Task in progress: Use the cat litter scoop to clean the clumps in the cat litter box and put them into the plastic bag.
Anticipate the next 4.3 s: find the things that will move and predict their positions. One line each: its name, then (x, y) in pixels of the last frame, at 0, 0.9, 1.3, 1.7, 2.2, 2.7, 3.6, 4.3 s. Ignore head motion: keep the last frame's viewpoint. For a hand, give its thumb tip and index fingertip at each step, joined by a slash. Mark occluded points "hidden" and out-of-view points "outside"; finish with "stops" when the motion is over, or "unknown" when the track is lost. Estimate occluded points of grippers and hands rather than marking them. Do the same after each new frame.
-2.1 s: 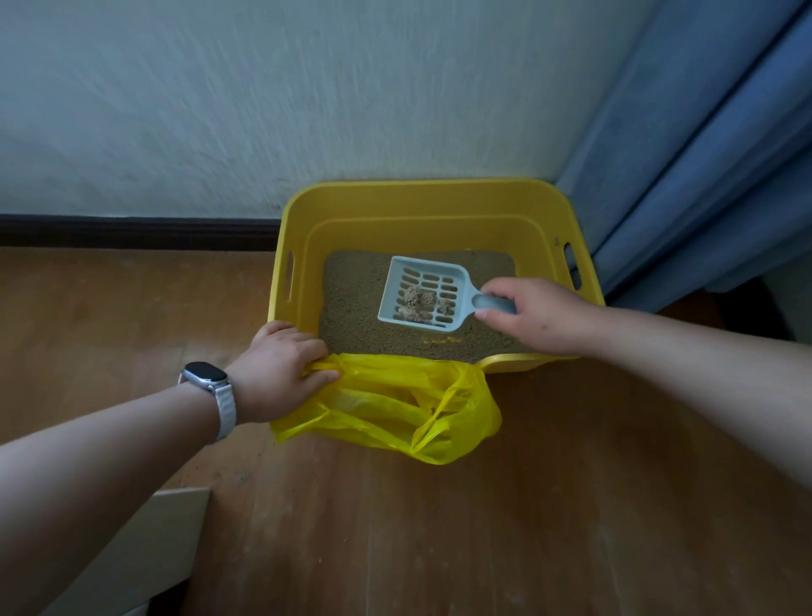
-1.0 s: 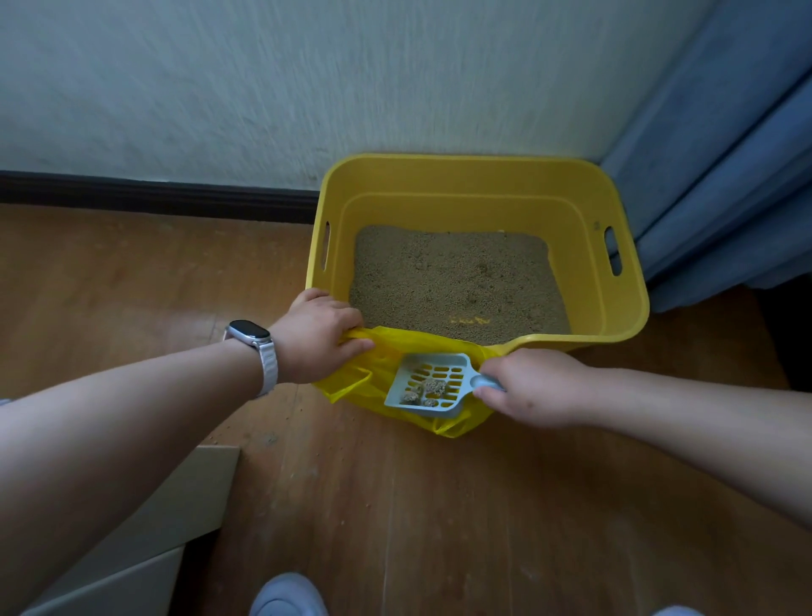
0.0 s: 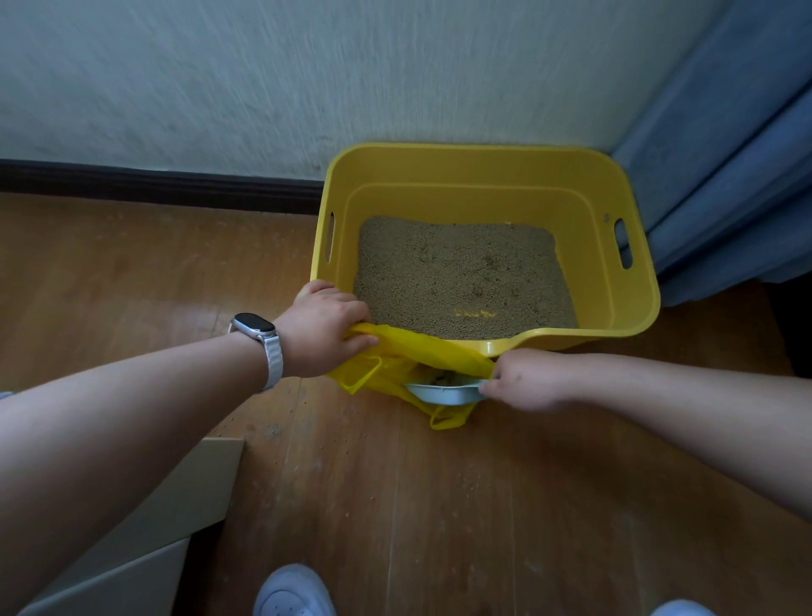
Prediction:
light blue litter scoop: (454, 390) (473, 364) (545, 271) (536, 280) (483, 253) (410, 242) (408, 259) (466, 256)
yellow plastic bag: (400, 371) (395, 375) (420, 373) (417, 366) (415, 364) (410, 361) (416, 358) (413, 367)
left hand: (378, 331)/(368, 322) (378, 333)/(368, 323) (379, 334)/(362, 330) (379, 335)/(362, 331) (378, 333)/(359, 331) (374, 332)/(353, 329) (375, 339)/(347, 275) (349, 352)/(346, 349)
right hand: (477, 381)/(507, 398) (518, 369)/(535, 371) (573, 274)/(586, 272) (556, 277)/(569, 277) (501, 253)/(509, 258) (425, 243)/(434, 251) (439, 267)/(435, 269) (501, 267)/(495, 270)

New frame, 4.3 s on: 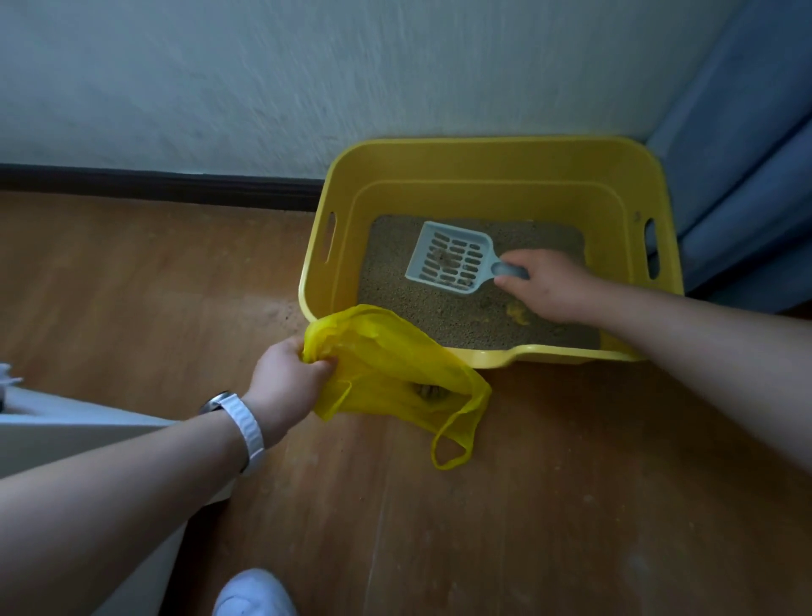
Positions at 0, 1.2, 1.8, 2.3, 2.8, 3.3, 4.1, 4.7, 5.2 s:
light blue litter scoop: (462, 260) (455, 313) (374, 440) (366, 392) (390, 427) (387, 418) (404, 358) (550, 299) (446, 292)
yellow plastic bag: (396, 375) (358, 425) (326, 399) (341, 424) (346, 425) (362, 435) (357, 429) (362, 422) (362, 414)
left hand: (331, 355)/(328, 352) (322, 395)/(338, 331) (341, 347)/(330, 320) (323, 342)/(326, 319) (318, 340)/(327, 318) (325, 366)/(332, 318) (322, 335)/(312, 312) (324, 325)/(318, 323) (324, 326)/(322, 321)
right hand: (498, 274)/(494, 275) (495, 322)/(495, 320) (410, 448)/(427, 446) (389, 394)/(409, 410) (400, 420)/(424, 414) (410, 408)/(430, 428) (440, 354)/(467, 362) (572, 294)/(592, 290) (465, 290)/(479, 297)

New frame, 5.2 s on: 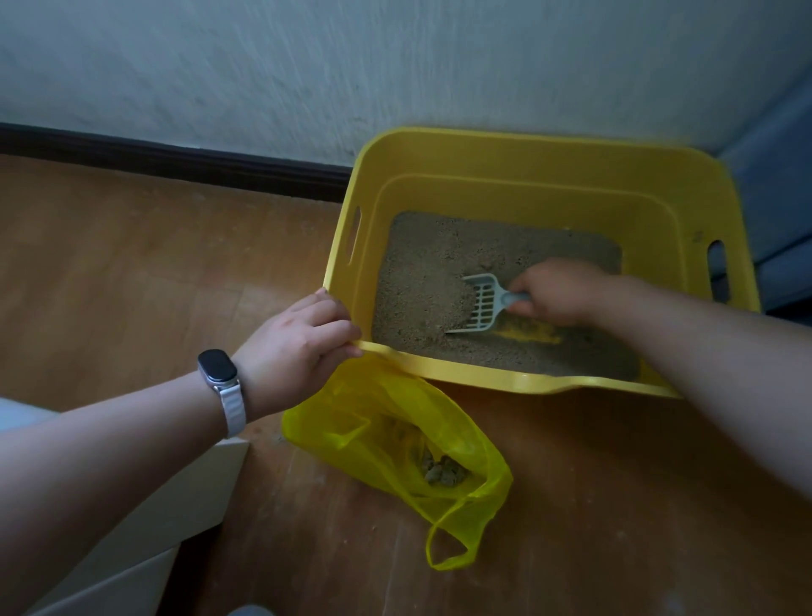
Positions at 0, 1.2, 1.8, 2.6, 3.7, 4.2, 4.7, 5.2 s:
light blue litter scoop: (482, 304) (463, 276) (541, 265) (509, 338) (410, 401) (500, 292) (619, 320) (612, 266)
left hand: (357, 341)/(352, 334) (361, 343)/(352, 340) (380, 362)/(367, 345) (375, 378)/(370, 336) (330, 382)/(352, 320) (330, 377)/(348, 326) (347, 344)/(348, 333) (346, 340)/(347, 331)
right hand: (506, 304)/(519, 311) (500, 294)/(497, 293) (578, 290)/(581, 299) (556, 369)/(559, 370) (481, 423)/(490, 411) (547, 319)/(554, 327) (641, 314)/(665, 317) (659, 246)/(674, 250)

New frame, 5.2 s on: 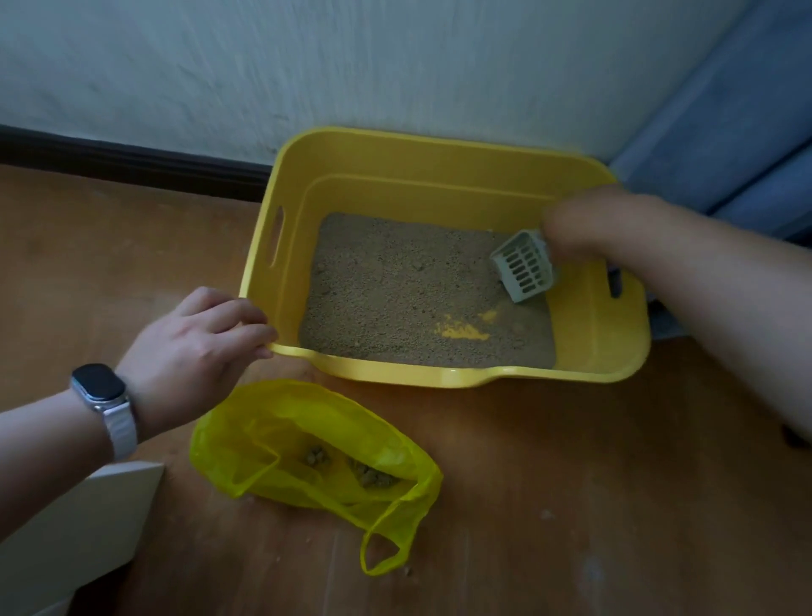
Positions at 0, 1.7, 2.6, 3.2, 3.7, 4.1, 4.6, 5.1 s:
light blue litter scoop: (525, 264) (527, 327) (420, 332) (394, 304) (374, 285) (373, 279) (357, 274) (351, 272)
right hand: (563, 246)/(575, 249) (540, 313)/(541, 299) (430, 336)/(447, 350) (403, 313)/(420, 321) (386, 293)/(402, 294) (383, 288)/(398, 286) (383, 288)/(397, 286) (378, 290)/(392, 291)

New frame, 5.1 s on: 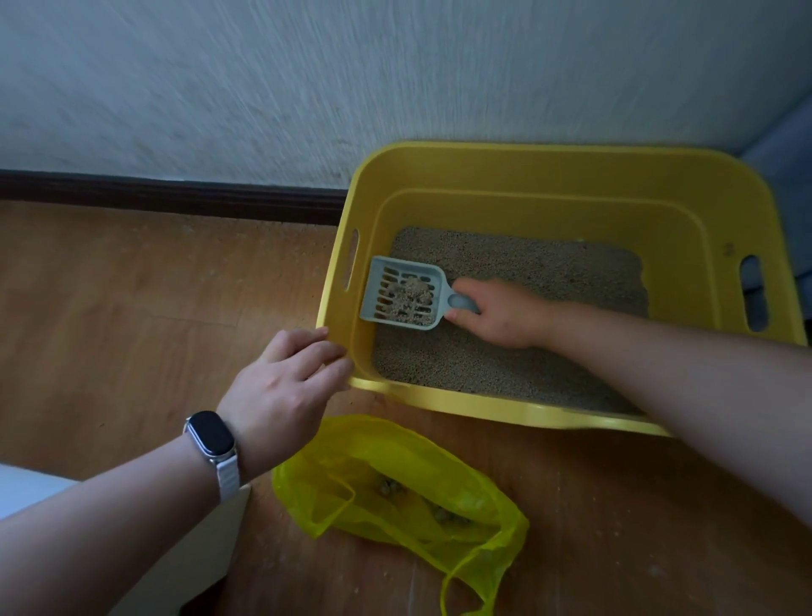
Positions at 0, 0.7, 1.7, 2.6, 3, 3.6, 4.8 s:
light blue litter scoop: (416, 295) (564, 300) (459, 550) (388, 512) (418, 466) (464, 391) (600, 499)
yellow plastic bag: (402, 500) (402, 500) (412, 518) (400, 510) (406, 499) (401, 501) (411, 487)
left hand: (330, 376)/(341, 368) (329, 375)/(345, 371) (346, 468)/(309, 422) (297, 467)/(306, 465) (307, 459)/(314, 449) (306, 468)/(315, 466) (350, 575)/(343, 492)
right hand: (445, 313)/(460, 313) (569, 317)/(583, 331) (505, 500)/(519, 482) (497, 476)/(478, 455) (494, 446)/(503, 435) (487, 378)/(502, 381) (484, 557)/(477, 519)

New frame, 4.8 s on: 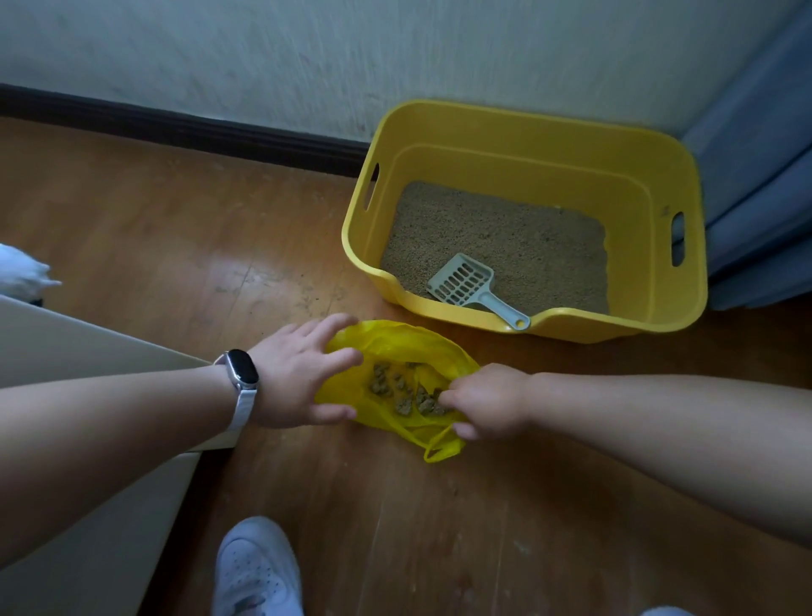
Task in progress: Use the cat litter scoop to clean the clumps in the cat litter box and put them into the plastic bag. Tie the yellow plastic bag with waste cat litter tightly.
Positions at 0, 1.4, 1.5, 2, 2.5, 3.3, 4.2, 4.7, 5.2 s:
yellow plastic bag: (400, 384) (431, 325) (441, 309) (482, 287) (468, 273) (507, 282) (505, 296) (496, 282) (516, 285)
left hand: (353, 412)/(351, 360) (424, 246)/(413, 260) (445, 227)/(431, 242) (515, 167)/(513, 181) (483, 152)/(493, 170) (536, 99)/(554, 132) (569, 183)/(590, 121) (521, 144)/(532, 140) (526, 167)/(537, 153)
right hand: (455, 429)/(452, 407) (504, 268)/(507, 275) (514, 235)/(517, 243) (521, 173)/(514, 180) (566, 187)/(546, 154) (625, 74)/(592, 81) (568, 148)/(556, 147) (540, 174)/(505, 187) (528, 199)/(515, 175)

